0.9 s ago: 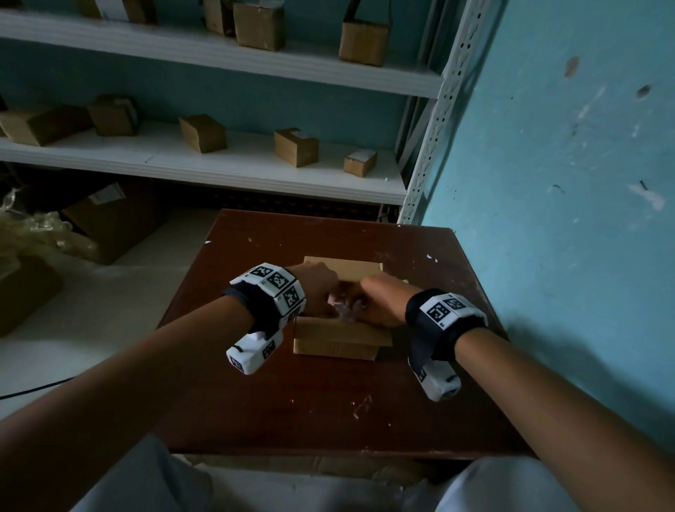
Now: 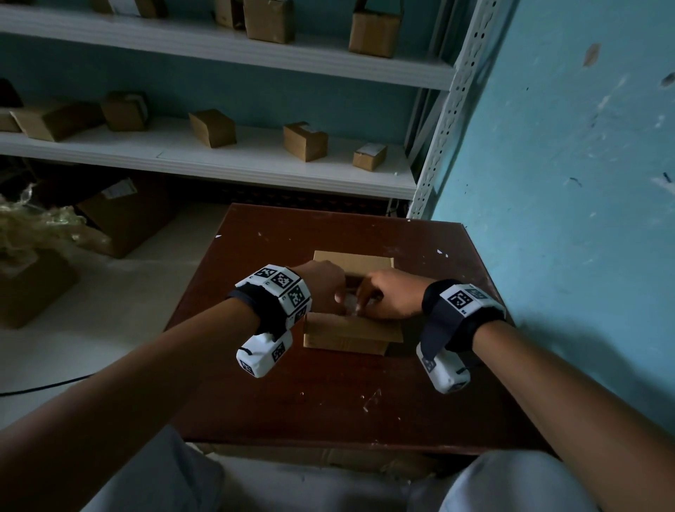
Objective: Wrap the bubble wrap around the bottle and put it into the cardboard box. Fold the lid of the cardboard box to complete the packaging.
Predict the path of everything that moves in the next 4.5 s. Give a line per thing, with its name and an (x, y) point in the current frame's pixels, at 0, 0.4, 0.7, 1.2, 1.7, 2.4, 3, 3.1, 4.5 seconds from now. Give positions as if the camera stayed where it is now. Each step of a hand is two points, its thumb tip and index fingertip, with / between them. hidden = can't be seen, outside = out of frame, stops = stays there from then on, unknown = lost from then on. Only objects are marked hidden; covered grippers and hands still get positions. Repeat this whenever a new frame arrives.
small cardboard box: (351, 309) (351, 309) (351, 309) (351, 309) (351, 309) (351, 309) (350, 308) (349, 306) (347, 294)
left hand: (345, 309)/(339, 304) (343, 301)/(337, 295) (346, 304)/(346, 291) (348, 303)/(346, 290) (346, 299)/(341, 295) (341, 300)/(361, 282) (284, 294)/(282, 274) (285, 289)/(285, 270) (306, 282)/(326, 272)
right hand: (358, 312)/(357, 314) (366, 305)/(360, 298) (367, 300)/(360, 301) (358, 301)/(356, 301) (366, 296)/(361, 298) (381, 295)/(365, 295) (418, 304)/(421, 285) (417, 295)/(418, 276) (385, 284)/(373, 277)

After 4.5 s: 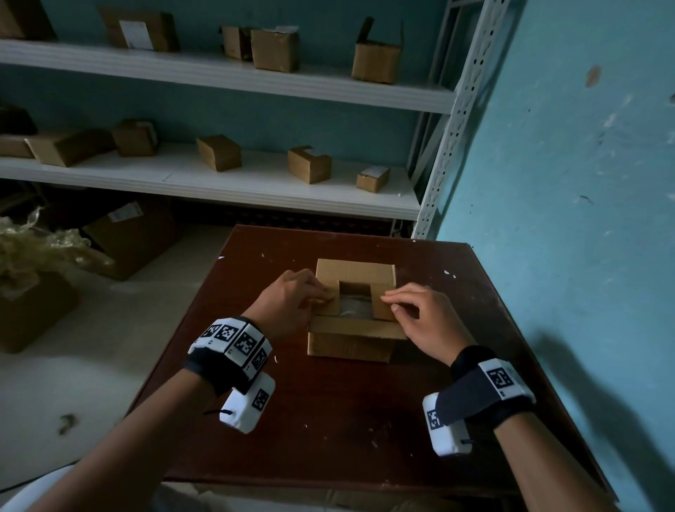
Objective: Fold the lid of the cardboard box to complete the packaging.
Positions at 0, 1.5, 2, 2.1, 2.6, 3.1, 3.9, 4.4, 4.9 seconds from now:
left hand: (311, 305)/(331, 294) (332, 325)/(334, 298) (334, 309)/(332, 293) (334, 307)/(331, 290) (335, 306)/(331, 289) (337, 307)/(329, 270) (337, 308)/(318, 240) (339, 306)/(339, 263) (338, 305)/(340, 282)
right hand: (393, 306)/(380, 298) (384, 328)/(379, 301) (381, 312)/(381, 300) (380, 310)/(382, 299) (378, 309)/(386, 295) (377, 308)/(387, 293) (376, 307)/(400, 262) (376, 309)/(391, 282) (381, 307)/(382, 288)

